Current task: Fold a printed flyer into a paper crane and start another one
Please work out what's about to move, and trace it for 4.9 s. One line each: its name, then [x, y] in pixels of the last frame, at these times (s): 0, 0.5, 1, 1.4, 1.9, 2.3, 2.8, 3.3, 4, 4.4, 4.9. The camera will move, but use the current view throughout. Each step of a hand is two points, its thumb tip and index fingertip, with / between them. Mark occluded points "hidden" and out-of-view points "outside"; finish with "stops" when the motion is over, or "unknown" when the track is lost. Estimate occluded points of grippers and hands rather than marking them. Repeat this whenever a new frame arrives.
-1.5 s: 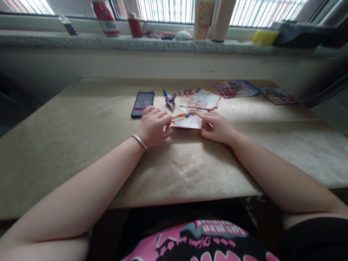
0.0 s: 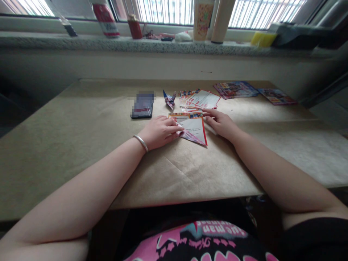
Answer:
folded printed flyer with red border: [191, 128] [188, 133] [184, 131] [183, 129] [185, 123] [186, 121] [191, 124] [195, 125] [198, 125] [196, 125] [195, 123]
left hand: [178, 133]/[183, 130] [178, 134]/[178, 131] [183, 142]/[183, 127] [180, 137]/[181, 130] [178, 132]/[181, 129] [177, 130]/[180, 130] [179, 134]/[183, 133] [181, 138]/[184, 136] [182, 139]/[190, 132] [185, 139]/[194, 134] [183, 139]/[193, 134]
right hand: [206, 118]/[200, 110] [205, 120]/[199, 112] [202, 123]/[195, 118] [202, 128]/[192, 127] [200, 131]/[194, 129] [196, 136]/[192, 131] [198, 133]/[204, 137] [204, 127]/[211, 131] [204, 125]/[208, 129] [199, 125]/[196, 121] [195, 129]/[197, 130]

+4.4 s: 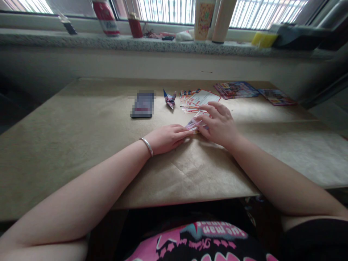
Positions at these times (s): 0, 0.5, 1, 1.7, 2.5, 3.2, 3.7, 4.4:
right hand: [199, 125]/[197, 121] [196, 129]/[197, 130] [193, 130]/[197, 133] [193, 131]/[199, 131] [196, 128]/[198, 130] [195, 127]/[199, 128] [194, 127]/[199, 128] [192, 129]/[197, 129]

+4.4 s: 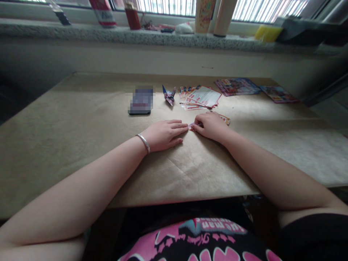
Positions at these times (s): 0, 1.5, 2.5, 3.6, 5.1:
folded printed flyer with red border: [196, 125] [194, 126] [194, 123] [200, 123] [191, 120]
left hand: [182, 140]/[190, 130] [177, 130]/[177, 133] [184, 136]/[186, 127] [188, 138]/[191, 128] [185, 134]/[188, 132]
right hand: [192, 126]/[197, 127] [193, 126]/[197, 128] [194, 122]/[198, 126] [202, 123]/[208, 125] [195, 128]/[188, 131]

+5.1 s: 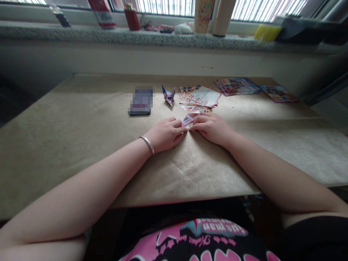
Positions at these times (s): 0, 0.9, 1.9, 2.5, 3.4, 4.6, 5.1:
left hand: [185, 134]/[188, 132] [183, 135]/[188, 131] [183, 135]/[189, 133] [184, 136]/[189, 133] [187, 136]/[191, 132] [166, 135]/[175, 138] [173, 133]/[180, 132]
right hand: [194, 128]/[188, 131] [194, 130]/[188, 131] [205, 124]/[200, 128] [214, 123]/[208, 126] [198, 129]/[192, 131] [200, 129]/[194, 131] [196, 130]/[191, 130]

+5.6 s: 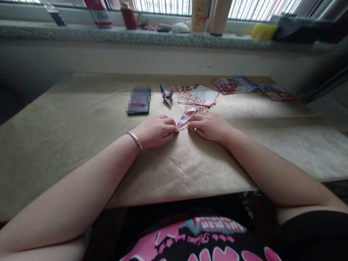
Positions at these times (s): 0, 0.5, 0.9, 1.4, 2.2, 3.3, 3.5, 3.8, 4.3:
folded printed flyer with red border: [188, 119] [189, 119] [191, 119] [191, 119] [186, 124] [187, 128] [186, 129] [184, 132] [184, 128]
left hand: [173, 133]/[178, 133] [172, 133]/[177, 135] [172, 133]/[175, 135] [169, 134]/[170, 138] [176, 133]/[181, 123] [178, 132]/[182, 119] [177, 129]/[178, 112] [176, 124]/[176, 107] [174, 124]/[178, 114]
right hand: [195, 128]/[187, 129] [207, 123]/[197, 127] [215, 119]/[207, 125] [217, 118]/[210, 124] [198, 122]/[194, 118] [197, 131]/[191, 123] [195, 133]/[189, 118] [194, 133]/[186, 122] [194, 132]/[190, 119]

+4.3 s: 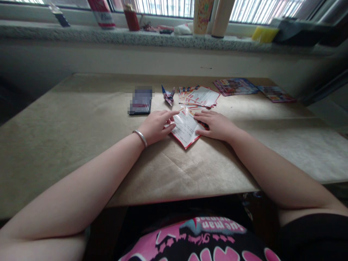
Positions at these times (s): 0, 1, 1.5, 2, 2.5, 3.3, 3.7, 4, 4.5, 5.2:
left hand: [175, 124]/[180, 114] [188, 147]/[185, 118] [177, 134]/[175, 116] [168, 123]/[171, 117] [171, 126]/[172, 125] [176, 130]/[178, 129] [184, 141]/[184, 140] [180, 142]/[188, 134] [185, 141]/[182, 127] [175, 125]/[171, 107]
right hand: [196, 132]/[192, 119] [194, 138]/[193, 117] [203, 125]/[199, 116] [203, 123]/[197, 121] [198, 130]/[194, 125] [195, 138]/[191, 132] [199, 128]/[194, 132] [201, 123]/[196, 129] [199, 126]/[195, 126] [195, 127]/[197, 124]

